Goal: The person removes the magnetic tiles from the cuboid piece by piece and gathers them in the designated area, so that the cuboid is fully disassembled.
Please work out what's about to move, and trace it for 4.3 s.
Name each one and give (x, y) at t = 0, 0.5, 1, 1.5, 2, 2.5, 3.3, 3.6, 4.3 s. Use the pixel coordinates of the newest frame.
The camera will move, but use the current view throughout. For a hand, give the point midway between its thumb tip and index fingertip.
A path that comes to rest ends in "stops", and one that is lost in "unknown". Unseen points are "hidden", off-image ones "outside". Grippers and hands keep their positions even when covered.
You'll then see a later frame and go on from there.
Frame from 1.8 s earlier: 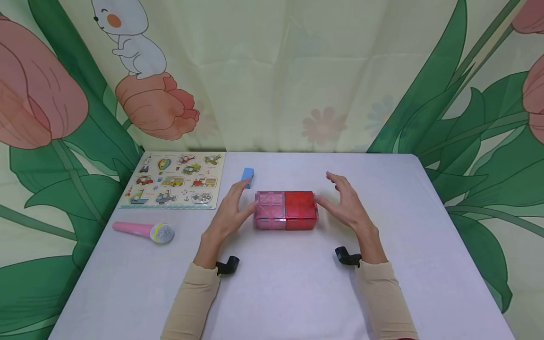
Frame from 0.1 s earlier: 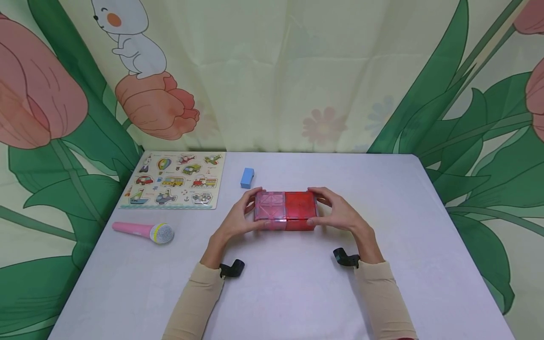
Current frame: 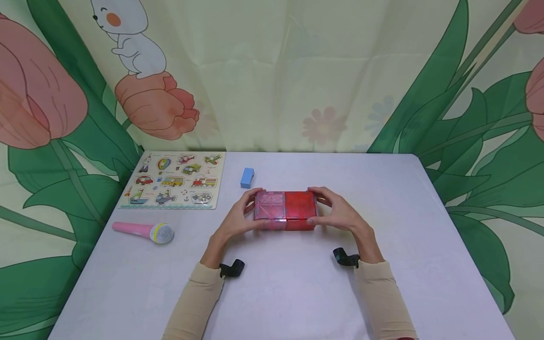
red square magnetic tile: (300, 205) (300, 205) (300, 205) (300, 204) (301, 204) (300, 203) (302, 203) (304, 194) (330, 169)
right hand: (310, 205) (309, 204) (309, 204) (308, 204) (309, 204) (311, 204) (314, 206) (317, 201) (340, 172)

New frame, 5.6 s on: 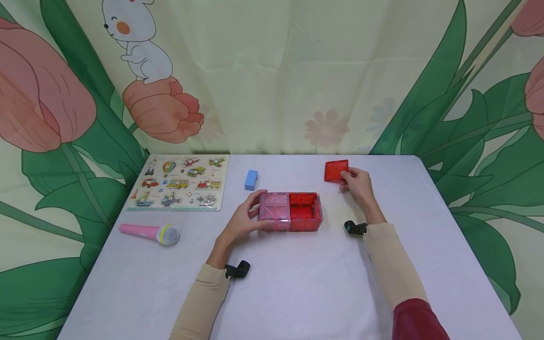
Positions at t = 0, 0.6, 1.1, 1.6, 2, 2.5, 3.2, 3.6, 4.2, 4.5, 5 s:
right hand: (348, 169) (348, 170) (347, 169) (347, 171) (347, 170) (350, 166) (346, 168) (335, 175) (322, 192) (319, 198) (319, 198)

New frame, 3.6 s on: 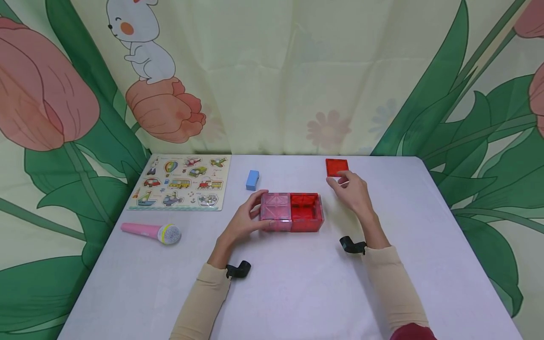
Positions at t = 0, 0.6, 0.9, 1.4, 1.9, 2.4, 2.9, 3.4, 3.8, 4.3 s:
pink square magnetic tile: (321, 212) (321, 212) (321, 212) (320, 211) (321, 212) (323, 212) (327, 212) (327, 211) (331, 205) (346, 186)
right hand: (336, 176) (323, 193) (321, 199) (321, 198) (326, 198) (331, 201) (334, 208) (336, 206) (343, 204) (358, 187)

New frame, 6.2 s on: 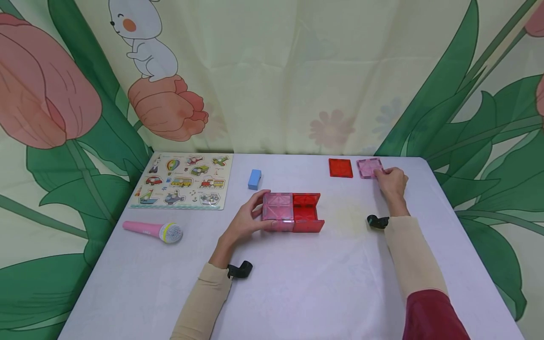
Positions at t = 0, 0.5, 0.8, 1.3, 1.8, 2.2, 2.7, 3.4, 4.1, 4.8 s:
right hand: (385, 171) (384, 171) (383, 172) (381, 164) (374, 162) (361, 170) (341, 186) (317, 223) (318, 231) (319, 232)

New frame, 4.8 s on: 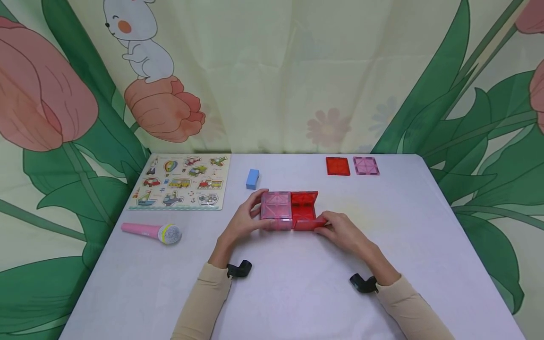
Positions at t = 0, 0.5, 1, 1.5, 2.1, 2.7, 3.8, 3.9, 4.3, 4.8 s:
red square magnetic tile: (309, 225) (316, 214) (338, 192) (364, 172) (391, 164) (399, 165) (398, 166) stops
right hand: (318, 230) (327, 219) (350, 197) (376, 176) (401, 167) (411, 166) stops

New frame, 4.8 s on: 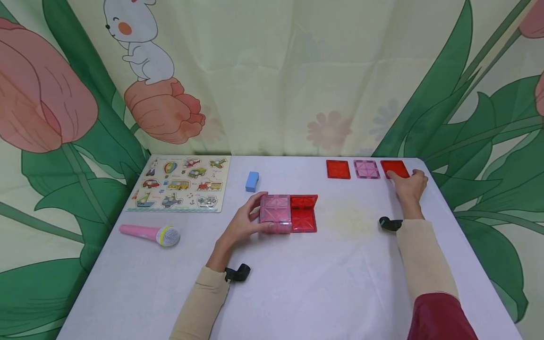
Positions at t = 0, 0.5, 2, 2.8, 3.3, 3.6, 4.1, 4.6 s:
red square magnetic tile: (303, 201) (303, 201) (303, 201) (303, 201) (303, 201) (304, 201) (305, 198) (311, 191)
right hand: (409, 171) (409, 167) (339, 178) (316, 197) (314, 202) (315, 201) (316, 200) (321, 195)

